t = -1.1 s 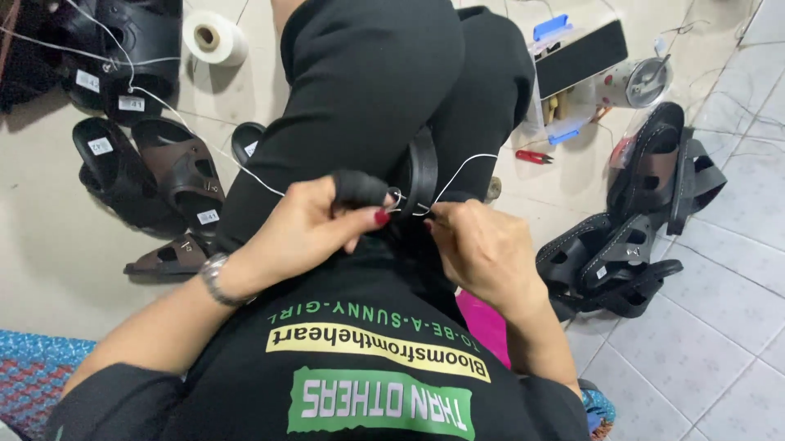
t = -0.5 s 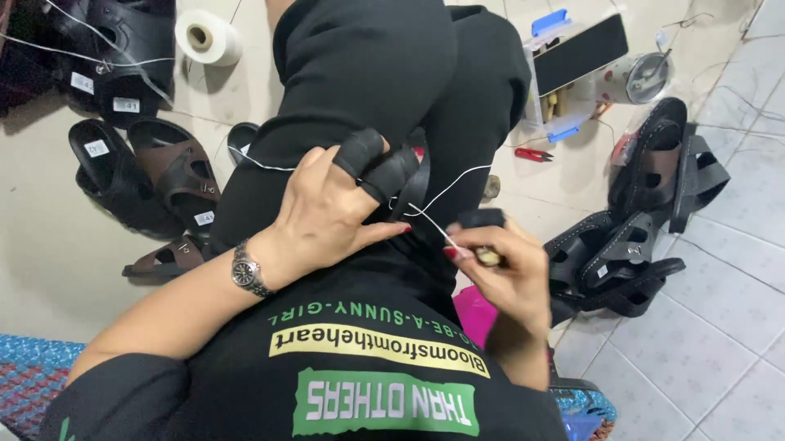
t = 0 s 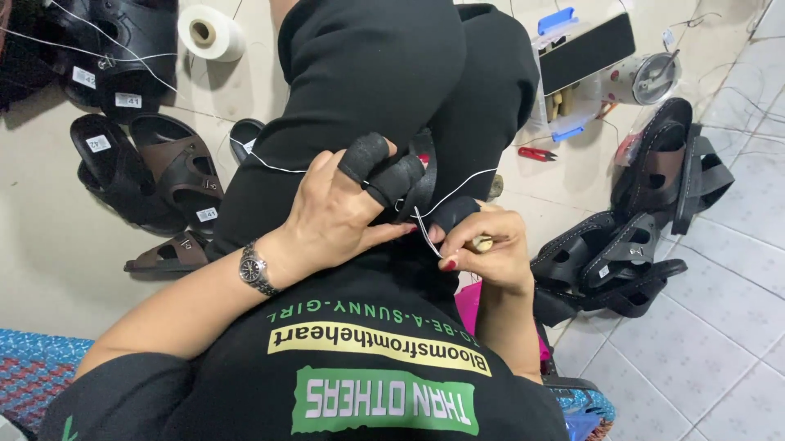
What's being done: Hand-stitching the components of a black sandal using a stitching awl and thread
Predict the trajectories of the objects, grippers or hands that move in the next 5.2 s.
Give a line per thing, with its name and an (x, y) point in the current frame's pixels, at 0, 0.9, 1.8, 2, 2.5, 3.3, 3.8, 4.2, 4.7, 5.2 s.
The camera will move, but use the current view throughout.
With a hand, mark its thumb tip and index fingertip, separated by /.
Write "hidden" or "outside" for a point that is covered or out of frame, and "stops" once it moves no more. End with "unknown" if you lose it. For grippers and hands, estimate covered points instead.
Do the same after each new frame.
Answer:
black sandal: (421, 172) (412, 166) (412, 166) (412, 166) (429, 117) (425, 121) (430, 123) (440, 123) stops
wooden-handled stitching awl: (478, 244) (443, 226) (525, 196) (512, 169) (454, 231) (481, 235) (471, 228) (455, 212) (431, 215) (496, 281)
white stitching thread: (420, 218) (419, 204) (432, 210) (425, 200) (409, 184) (416, 212) (416, 212) (408, 204) (391, 196) (423, 214)
left hand: (405, 220)/(413, 166) (362, 204)/(374, 169) (397, 222)/(374, 193) (345, 271)/(297, 275) (402, 220)/(384, 217) (403, 227)/(427, 147) (416, 221)/(430, 151) (380, 246)/(379, 232) (380, 216)/(388, 201) (404, 221)/(398, 179)
right hand: (441, 265)/(447, 253) (472, 208)/(461, 195) (519, 201)/(498, 205) (492, 159)/(494, 172) (415, 189)/(445, 214) (471, 244)/(453, 211) (468, 240)/(446, 205) (453, 222)/(451, 193) (441, 222)/(442, 208) (491, 299)/(484, 252)

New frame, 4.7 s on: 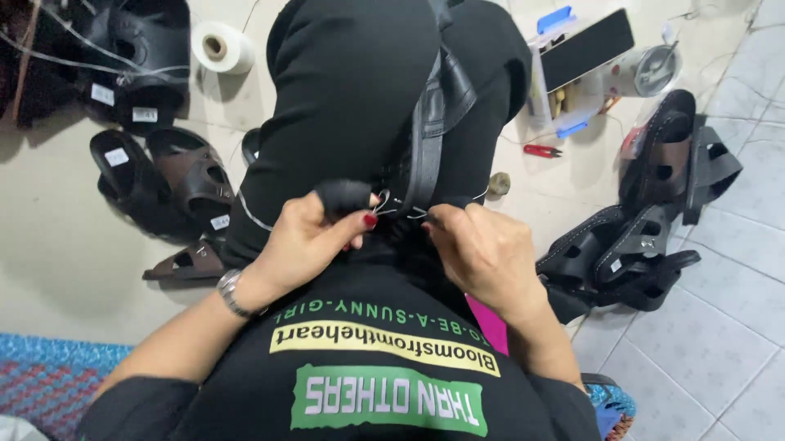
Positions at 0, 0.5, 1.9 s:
black sandal: (429, 125) (430, 126) (410, 132)
wooden-handled stitching awl: (424, 217) (495, 280) (691, 279)
white stitching thread: (385, 201) (418, 216) (403, 219)
left hand: (371, 220)/(379, 205) (398, 224)/(386, 183) (166, 124)/(141, 109)
right hand: (435, 223)/(434, 208) (491, 300)/(479, 251) (670, 247)/(662, 260)

